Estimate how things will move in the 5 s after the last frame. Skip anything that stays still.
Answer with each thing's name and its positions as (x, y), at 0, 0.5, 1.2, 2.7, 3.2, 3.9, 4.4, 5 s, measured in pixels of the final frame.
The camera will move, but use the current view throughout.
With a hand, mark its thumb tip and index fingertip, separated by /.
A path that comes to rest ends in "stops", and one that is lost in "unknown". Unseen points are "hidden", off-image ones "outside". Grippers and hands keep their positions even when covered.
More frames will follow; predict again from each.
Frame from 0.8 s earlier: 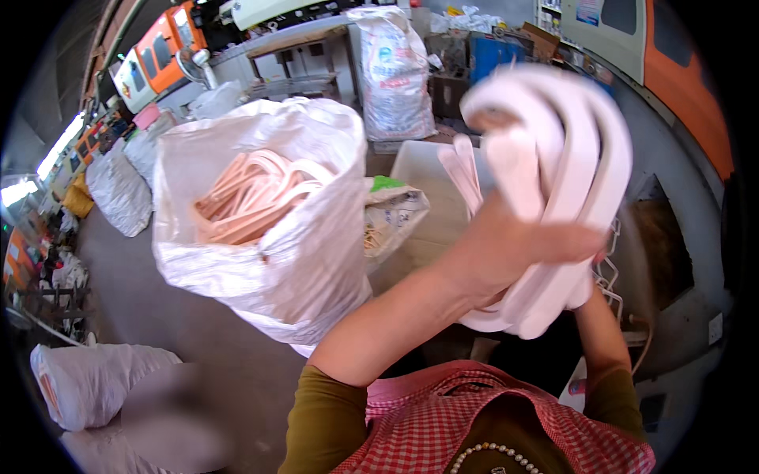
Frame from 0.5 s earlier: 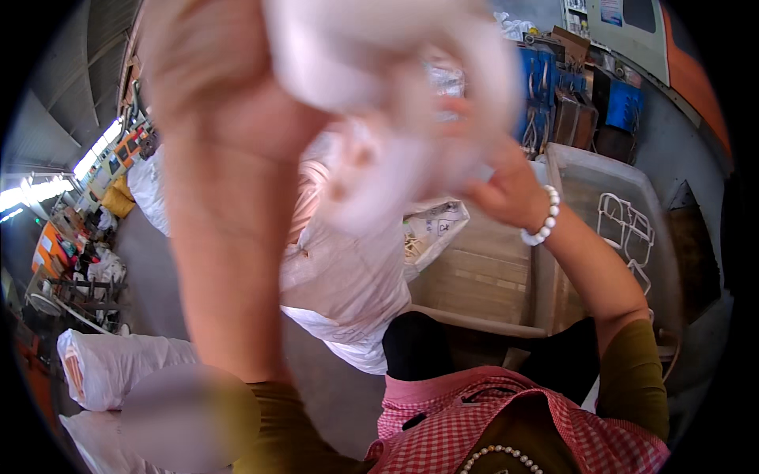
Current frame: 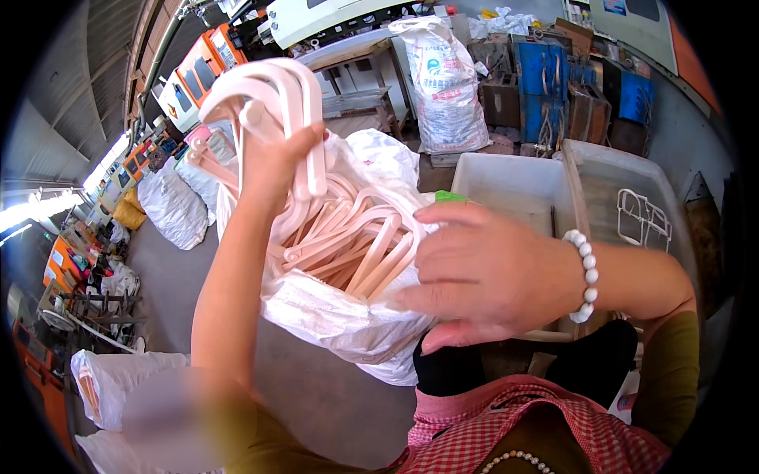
bunch of pink plastic hangers: (267, 136) (288, 172) (293, 181) (306, 181) (311, 181) (323, 187) hidden hidden
large white woven sack: (338, 273) (345, 260) (347, 255) (354, 257) (339, 269) (321, 253) (291, 264) (291, 264)
thin pink plastic scraps: hidden hidden hidden hidden hidden hidden (525, 282) (484, 313)
left hand: (322, 127)/(314, 114) (332, 235)/(325, 185) (331, 237)/(331, 207) (329, 223)/(331, 196) (330, 212)/(307, 184) (173, 189)/(168, 187) (204, 257)/(198, 219) (490, 308)/(488, 305)
right hand: (433, 331)/(412, 300) (376, 151)/(388, 126) (366, 121)/(374, 115) (337, 121)/(334, 109) (405, 298)/(424, 282) (412, 204)/(403, 188) (522, 232)/(511, 205) (538, 346)/(539, 330)

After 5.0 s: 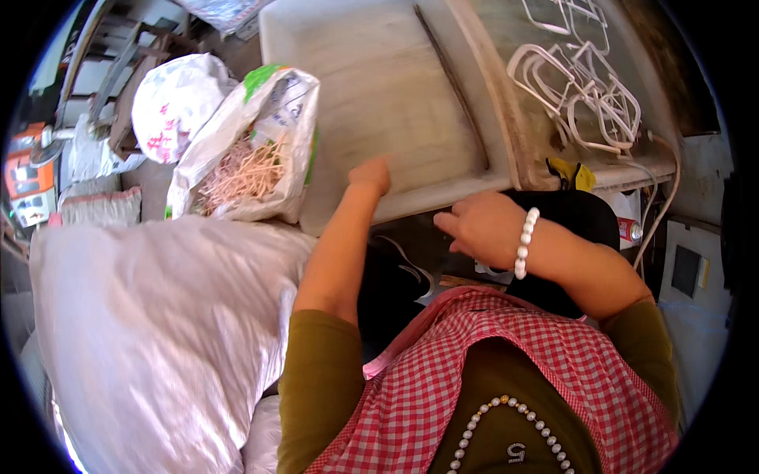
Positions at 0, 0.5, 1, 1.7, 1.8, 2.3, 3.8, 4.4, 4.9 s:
thin pink plastic scraps: (366, 221) (377, 190) (378, 191) (374, 197) (379, 193) (323, 66) hidden hidden hidden
long brown stick: (454, 87) (454, 87) (454, 87) (454, 87) (454, 87) (454, 87) (438, 84) (289, 98) (305, 152)
white and green sack of plastic scraps: (249, 148) (249, 148) (249, 148) (249, 148) (249, 148) (249, 148) (249, 148) (249, 148) (236, 161)
left hand: (385, 176)/(382, 171) (361, 197)/(359, 196) (364, 201)/(362, 200) (360, 204)/(359, 204) (365, 196)/(363, 196) (320, 100)/(317, 94) (441, 215)/(433, 175) (446, 195)/(442, 176) (455, 190)/(454, 175)
right hand: (459, 249)/(452, 225) (481, 251)/(467, 228) (484, 248)/(476, 228) (483, 249)/(476, 231) (484, 246)/(478, 228) (487, 247)/(483, 221) (457, 141)/(463, 138) (376, 101)/(386, 105) (384, 145)/(397, 162)

